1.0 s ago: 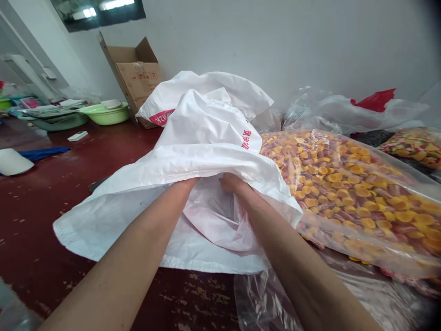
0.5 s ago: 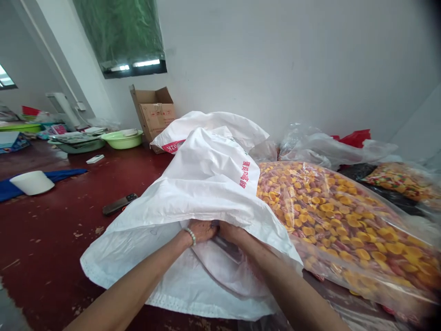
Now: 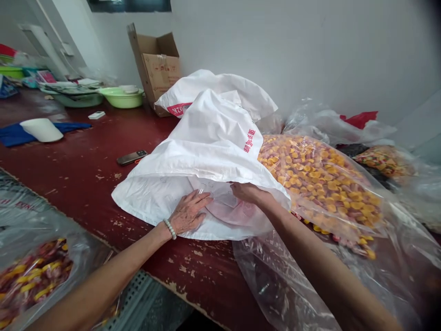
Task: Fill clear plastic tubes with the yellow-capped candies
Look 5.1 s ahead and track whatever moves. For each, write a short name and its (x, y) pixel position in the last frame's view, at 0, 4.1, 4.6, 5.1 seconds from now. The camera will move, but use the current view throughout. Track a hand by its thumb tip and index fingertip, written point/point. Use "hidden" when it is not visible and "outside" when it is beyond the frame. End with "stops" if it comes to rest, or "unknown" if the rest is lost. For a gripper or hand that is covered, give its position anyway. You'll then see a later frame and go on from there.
white woven sack with plastic liner: (210, 161) (207, 151) stops

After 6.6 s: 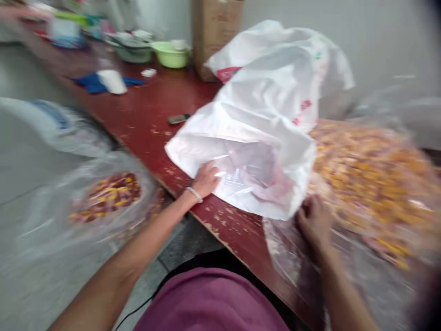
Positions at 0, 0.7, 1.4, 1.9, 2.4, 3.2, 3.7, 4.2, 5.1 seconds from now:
clear plastic tube: hidden (215, 173) (216, 179) hidden hidden (226, 231) (242, 191) (246, 202) (246, 237)
yellow-capped candy: hidden hidden hidden hidden hidden (227, 224) (245, 192) (249, 200) (248, 221)
yellow-capped candy: hidden hidden hidden hidden hidden hidden hidden (310, 217) (259, 238)
left hand: (219, 177)/(220, 174) (220, 175)/(220, 165) (222, 181)/(219, 177) (234, 214)/(239, 233) (259, 250)/(257, 258) (233, 217)/(234, 229) (241, 187)/(249, 194) (258, 211)/(260, 201) (267, 224)/(261, 235)
right hand: (305, 208)/(307, 199) (316, 215)/(309, 209) (325, 211)/(322, 204) unknown

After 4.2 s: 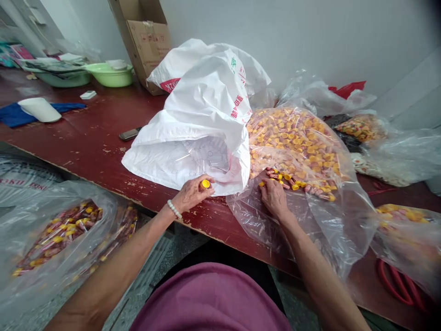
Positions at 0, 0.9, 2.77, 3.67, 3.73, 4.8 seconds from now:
clear plastic tube: (203, 187) (205, 213) hidden hidden hidden hidden
clear plastic tube: hidden hidden hidden (174, 176) (175, 178) (197, 205)
yellow-capped candy: (205, 184) (204, 199) hidden hidden hidden hidden
yellow-capped candy: (262, 185) (215, 210) hidden hidden hidden hidden
left hand: (214, 190)/(215, 183) (218, 196)/(217, 208) unknown
right hand: (264, 185)/(262, 181) (204, 231)/(210, 204) (271, 183)/(272, 181) (274, 181)/(275, 181) (273, 180)/(275, 179) (222, 199)/(220, 190)

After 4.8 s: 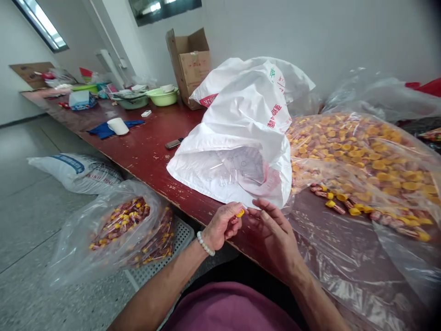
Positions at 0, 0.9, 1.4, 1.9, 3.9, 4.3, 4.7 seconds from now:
clear plastic tube: (234, 218) (211, 213) (142, 212) hidden hidden hidden hidden
bunch of clear plastic tubes: hidden hidden hidden hidden (232, 175) (228, 177) (239, 201)
yellow-capped candy: (240, 213) (210, 206) (144, 212) hidden hidden hidden hidden
yellow-capped candy: hidden hidden hidden hidden (354, 219) (297, 207) (249, 196)
left hand: (239, 205)/(245, 215) (215, 198)/(224, 203) (141, 194)/(145, 195) (137, 209)/(135, 205) (223, 180)/(238, 181) (233, 182)/(235, 177) (250, 209)/(248, 203)
right hand: (263, 215)/(259, 205) (324, 213)/(326, 208) unknown

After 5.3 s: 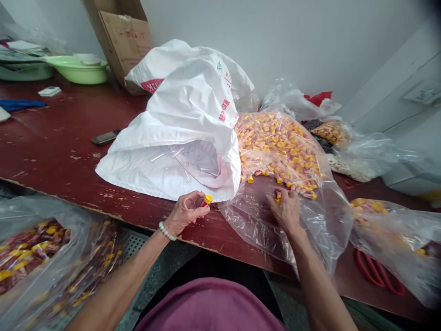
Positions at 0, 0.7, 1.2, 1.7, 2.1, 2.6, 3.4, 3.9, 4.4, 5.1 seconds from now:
bunch of clear plastic tubes: (198, 201) (220, 214) (216, 214) (208, 210) (214, 212) (219, 218) (218, 221) (211, 223) (209, 229) (201, 231)
yellow-capped candy: (207, 199) (229, 212) (223, 211) (217, 209) (223, 212) (224, 215) (228, 221) hidden hidden hidden
yellow-capped candy: (278, 196) (250, 198) (220, 209) (213, 203) (219, 206) (219, 209) (220, 214) hidden hidden hidden
yellow-capped candy: hidden hidden hidden hidden (251, 192) (222, 215) (211, 217) hidden hidden hidden
left hand: (208, 208)/(205, 199) (232, 224)/(228, 213) (231, 224)/(226, 219) (218, 219)/(214, 214) (224, 221)/(220, 218) (226, 225)/(229, 217) (231, 234)/(228, 224) (224, 237)/(225, 229) (224, 233)/(225, 222) (216, 227)/(216, 221)
right hand: (267, 195)/(270, 190) (257, 197)/(252, 191) (228, 215)/(222, 211) (249, 181)/(249, 177) (252, 193)/(247, 186) (226, 219)/(214, 210) (226, 194)/(220, 178) (202, 248)/(203, 215) (208, 254)/(208, 210) (200, 253)/(207, 210)

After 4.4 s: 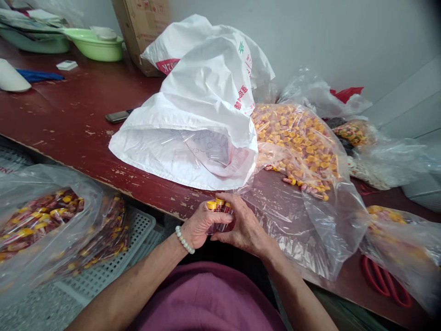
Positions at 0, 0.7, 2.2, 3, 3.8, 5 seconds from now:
bunch of clear plastic tubes: hidden hidden hidden hidden (189, 161) (200, 172)
left hand: (234, 220)/(235, 210) (226, 213)/(225, 208) (75, 184)/(67, 178) (176, 163)/(181, 158) (197, 161)/(196, 159) (211, 179)/(208, 166)
right hand: (215, 238)/(219, 196) (207, 236)/(217, 197) (222, 182)/(217, 173) (217, 164)/(213, 159) (212, 169)/(205, 164) (246, 178)/(240, 166)

